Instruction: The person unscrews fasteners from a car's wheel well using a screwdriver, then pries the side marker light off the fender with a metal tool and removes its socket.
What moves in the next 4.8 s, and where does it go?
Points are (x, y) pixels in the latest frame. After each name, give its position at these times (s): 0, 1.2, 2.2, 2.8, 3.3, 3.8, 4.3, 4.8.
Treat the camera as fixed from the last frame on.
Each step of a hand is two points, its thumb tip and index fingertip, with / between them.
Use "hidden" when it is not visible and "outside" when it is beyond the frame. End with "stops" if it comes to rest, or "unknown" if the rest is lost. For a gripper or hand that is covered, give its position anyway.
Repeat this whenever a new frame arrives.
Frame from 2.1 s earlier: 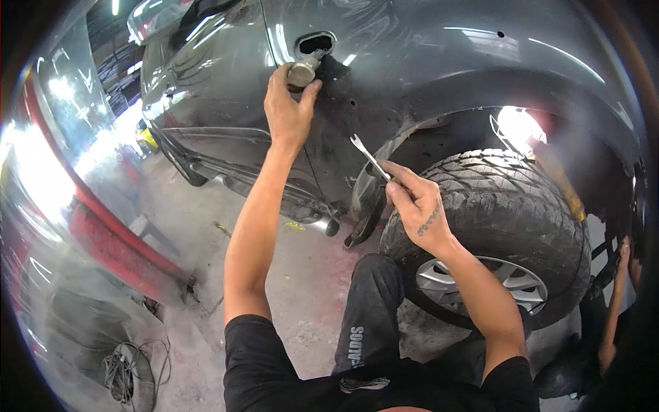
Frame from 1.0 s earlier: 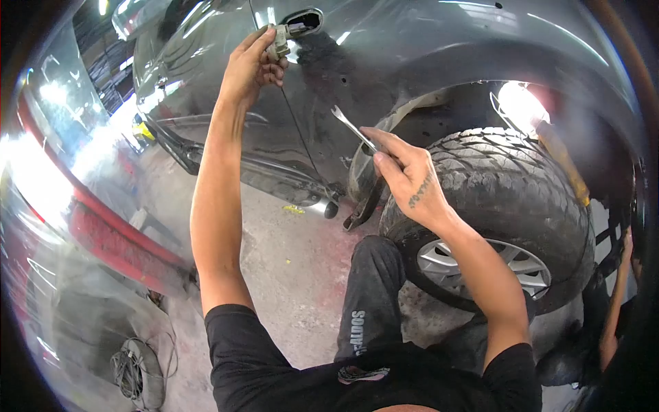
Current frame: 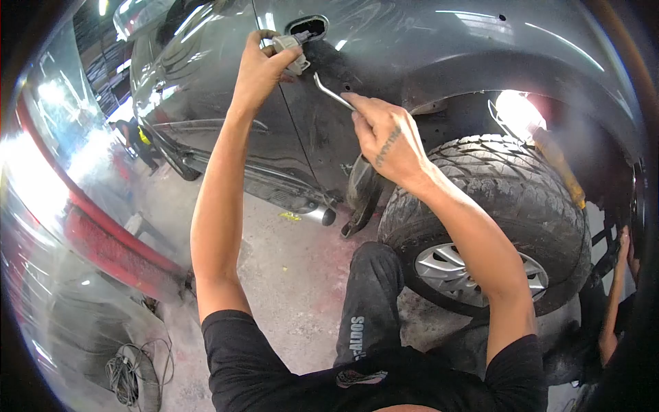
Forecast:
metal forked pry tool: (338, 97) (297, 33) hidden (281, 40) stops
left hand: (294, 45)/(281, 30) (298, 63)/(281, 48) (294, 57)/(278, 41) (295, 56)/(277, 43) (288, 57)/(278, 45) stops
right hand: (359, 111)/(351, 94) (308, 35)/(303, 37) (307, 38)/(304, 35) (303, 42)/(302, 35) (314, 41)/(305, 37) (310, 40)/(306, 36) stops

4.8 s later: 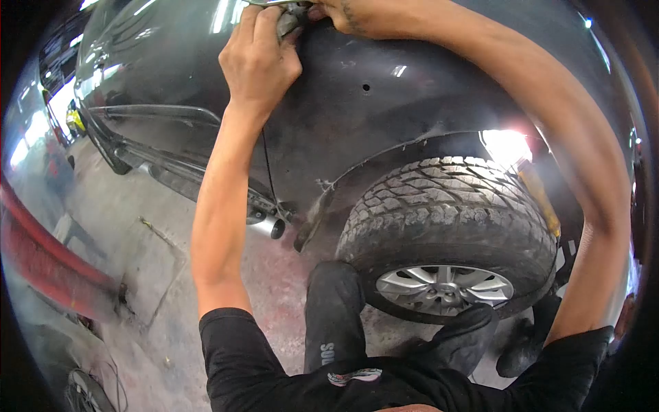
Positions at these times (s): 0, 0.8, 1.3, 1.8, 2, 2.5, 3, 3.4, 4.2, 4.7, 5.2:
metal forked pry tool: (283, 2) (285, 3) outside (375, 2) outside outside outside outside outside outside outside
left hand: (292, 28)/(284, 8) (296, 31)/(286, 12) (299, 29)/(283, 9) (305, 26)/(285, 9) (303, 22)/(285, 5) (299, 22)/(282, 2) (300, 17)/outside (301, 18)/outside (285, 0)/(275, 5) stops
right hand: (329, 12)/(325, 9) (328, 17)/(322, 12) (319, 0)/outside (389, 31)/(377, 26) (407, 20)/(389, 18) (391, 22)/(389, 12) (405, 7)/outside (381, 30)/(375, 12) (355, 39)/outside (365, 35)/outside (365, 18)/outside

